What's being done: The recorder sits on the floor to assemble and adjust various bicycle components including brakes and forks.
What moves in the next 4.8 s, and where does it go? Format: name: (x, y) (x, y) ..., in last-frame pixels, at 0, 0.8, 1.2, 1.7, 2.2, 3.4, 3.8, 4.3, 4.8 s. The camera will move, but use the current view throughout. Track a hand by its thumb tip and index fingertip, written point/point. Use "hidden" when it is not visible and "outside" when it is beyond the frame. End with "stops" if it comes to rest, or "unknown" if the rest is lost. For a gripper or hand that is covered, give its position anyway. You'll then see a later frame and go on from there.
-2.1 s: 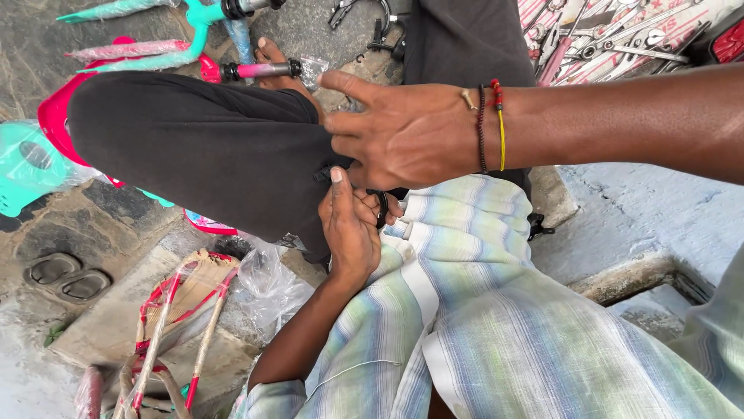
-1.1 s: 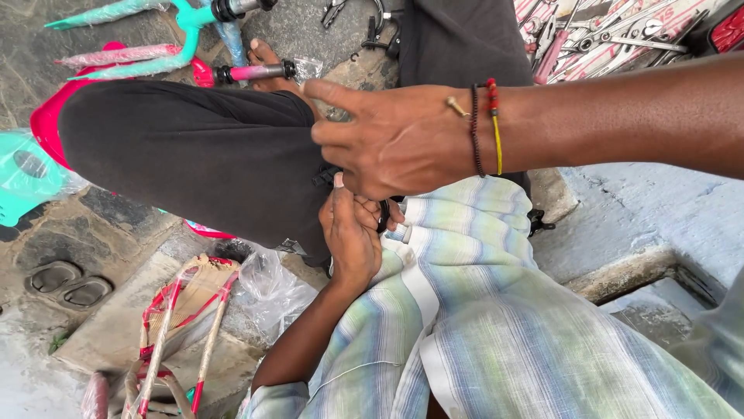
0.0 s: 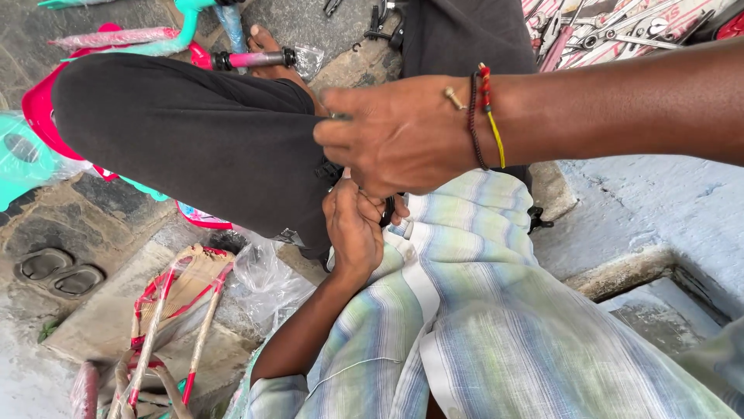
small silver open-end wrench: hidden (393, 164) (389, 169) (389, 175) (390, 179) hidden hidden (522, 77) hidden
black brake caliper: (385, 209) (369, 192) (370, 192) (374, 205) (367, 194) (352, 199) (212, 1) outside outside
left hand: (342, 173)/(368, 210) (345, 174)/(382, 164) (341, 176)/(381, 164) (348, 174)/(373, 196) (344, 176)/(382, 168) (317, 179)/(356, 162) (282, 4)/outside outside outside
right hand: (403, 174)/(403, 164) (399, 165)/(402, 144) (410, 167)/(402, 153) (377, 165)/(387, 138) (395, 177)/(398, 181) (428, 221)/(436, 200) outside/(533, 399) (558, 52)/(540, 59) outside

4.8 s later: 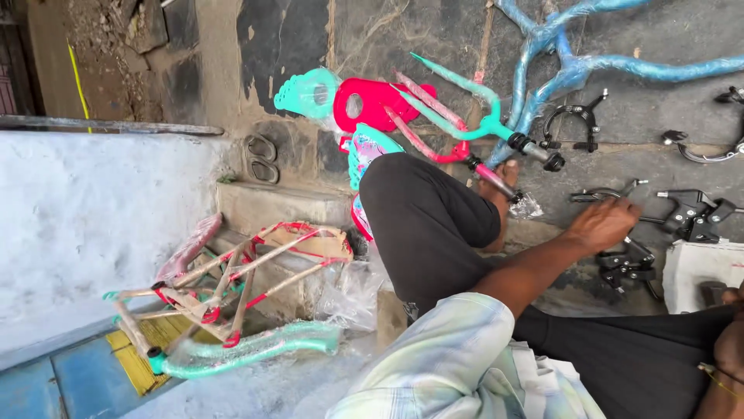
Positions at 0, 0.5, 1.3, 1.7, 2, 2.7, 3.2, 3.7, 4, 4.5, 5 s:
black brake caliper: (607, 193) (638, 208) outside outside outside outside outside outside outside outside outside
left hand: (617, 218)/(628, 211) (610, 232)/(618, 226) outside (665, 363)/outside (687, 402)/outside outside outside outside outside outside outside
right hand: outside/(742, 300) outside outside outside outside outside outside outside outside outside outside

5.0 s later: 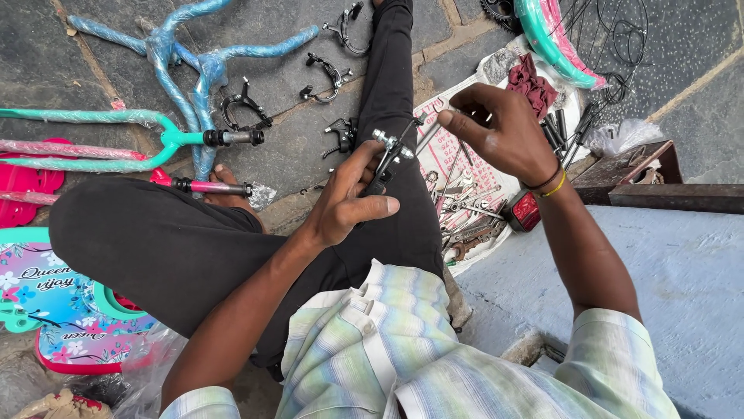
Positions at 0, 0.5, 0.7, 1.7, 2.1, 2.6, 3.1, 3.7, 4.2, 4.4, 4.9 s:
small silver open-end wrench: (430, 135) hidden hidden (419, 140) (420, 145) (423, 152) (425, 159) (414, 167) (426, 170) (436, 183) (407, 178)
black brake caliper: (391, 154) (387, 154) (390, 155) (393, 157) (391, 161) (398, 166) (393, 174) (387, 175) (380, 174) (384, 176) (378, 181)
left hand: (386, 210)/(392, 156) (384, 199)/(393, 160) (385, 201)/(397, 164) (385, 213)/(395, 160) (384, 213)/(395, 163) (389, 221)/(395, 167) (386, 229)/(396, 171) (382, 228)/(390, 173) (380, 225)/(381, 166) stops
right hand: (445, 118)/(458, 122) (425, 142)/(415, 136) (432, 147)/(419, 136) (457, 130)/(432, 128) (436, 152)/(421, 134) (455, 153)/(435, 142) (455, 161)/(430, 152) (428, 165)/(422, 158) (409, 168)/(397, 193) (414, 169)/(407, 173) (406, 189)/(407, 179)

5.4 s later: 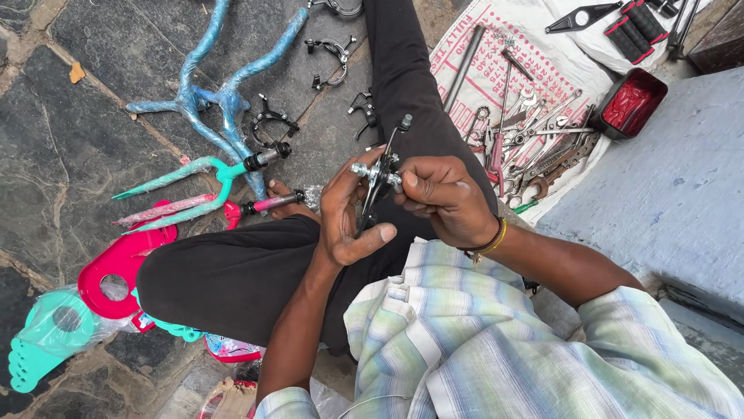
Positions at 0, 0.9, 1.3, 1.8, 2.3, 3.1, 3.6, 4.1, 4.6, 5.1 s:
small silver open-end wrench: (402, 159) (407, 159) (413, 151) (436, 137) (425, 143) (380, 161) (382, 160) (410, 163) (404, 163) (425, 165)
black brake caliper: (379, 177) (364, 162) (376, 165) (372, 163) (373, 169) (354, 157) (341, 154) (371, 169) (373, 177) (363, 166)
left hand: (388, 229)/(381, 150) (373, 212)/(371, 134) (392, 218)/(375, 135) (383, 221)/(375, 137) (371, 226)/(391, 156) (370, 214)/(361, 131) (346, 207)/(351, 122) (392, 224)/(363, 137) (389, 241)/(371, 148) (386, 229)/(361, 130)
right hand: (409, 177)/(403, 198) (401, 167)/(400, 160) (395, 169)/(399, 161) (423, 157)/(426, 137) (435, 155)/(384, 145) (393, 169)/(371, 141) (387, 173)/(380, 149) (428, 139)/(398, 141) (423, 176)/(411, 160) (458, 178)/(435, 158)

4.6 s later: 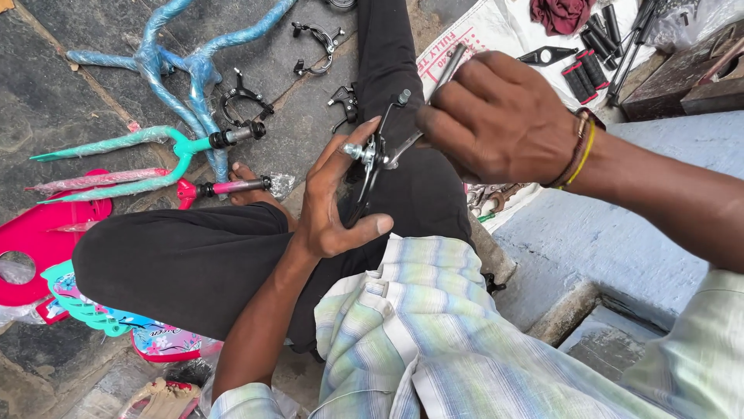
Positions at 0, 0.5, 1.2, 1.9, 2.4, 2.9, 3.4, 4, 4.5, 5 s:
small silver open-end wrench: (407, 144) (426, 148) (398, 171) (394, 141) (404, 139) (425, 138) (417, 141) (389, 155) (383, 148) (379, 143)
black brake caliper: (372, 157) (363, 145) (370, 162) (372, 150) (377, 150) (366, 148) (369, 151) (366, 155) (366, 173) (339, 168)
left hand: (384, 223)/(371, 128) (383, 211)/(362, 110) (376, 231)/(376, 127) (380, 207)/(370, 126) (386, 210)/(381, 141) (371, 208)/(370, 123) (375, 212)/(369, 124) (376, 219)/(371, 127) (389, 228)/(367, 135) (388, 234)/(359, 163)
right hand: (425, 158)/(415, 141) (458, 163)/(437, 142) (415, 171)/(402, 177) (424, 124)/(412, 114) (442, 122)/(414, 125) (420, 144)/(431, 114) (399, 163)/(402, 155) (395, 162)/(393, 154) (401, 168)/(387, 192) (395, 141)/(371, 160)

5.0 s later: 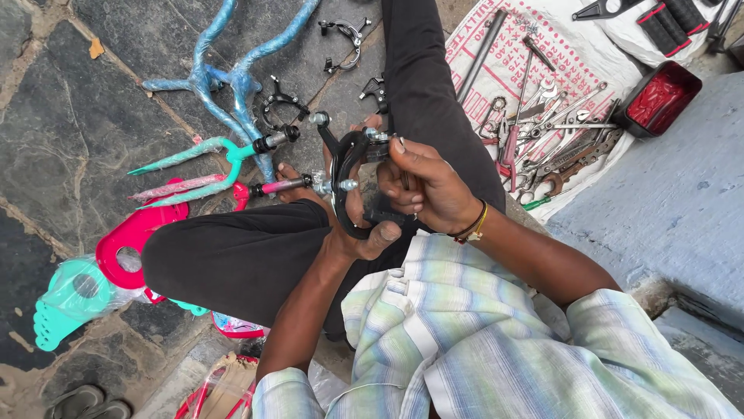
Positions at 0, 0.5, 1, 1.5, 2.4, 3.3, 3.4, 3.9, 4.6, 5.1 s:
small silver open-end wrench: (389, 139) (355, 170) (343, 193) (348, 208) (343, 206) (373, 216) (360, 212) (357, 194) (339, 222) (345, 221)
black brake caliper: (350, 165) (351, 228) (332, 206) (336, 204) (332, 207) (321, 219) (317, 216) (322, 210) (352, 234) (348, 235)
left hand: (399, 231)/(371, 159) (311, 200)/(344, 176) (329, 202)/(329, 173) (351, 224)/(316, 186) (349, 209)/(322, 185) (342, 253)/(344, 202) (338, 238)/(324, 191) (376, 229)/(335, 190) (365, 238)/(356, 208) (363, 234)/(344, 196)
right hand: (405, 137)/(382, 156) (355, 193)/(345, 184) (346, 197)/(350, 201) (359, 216)/(366, 217) (355, 216)/(354, 221) (390, 217)/(385, 217) (376, 217)/(376, 219) (384, 201)/(365, 182) (361, 222)/(342, 206) (365, 215)/(345, 205)

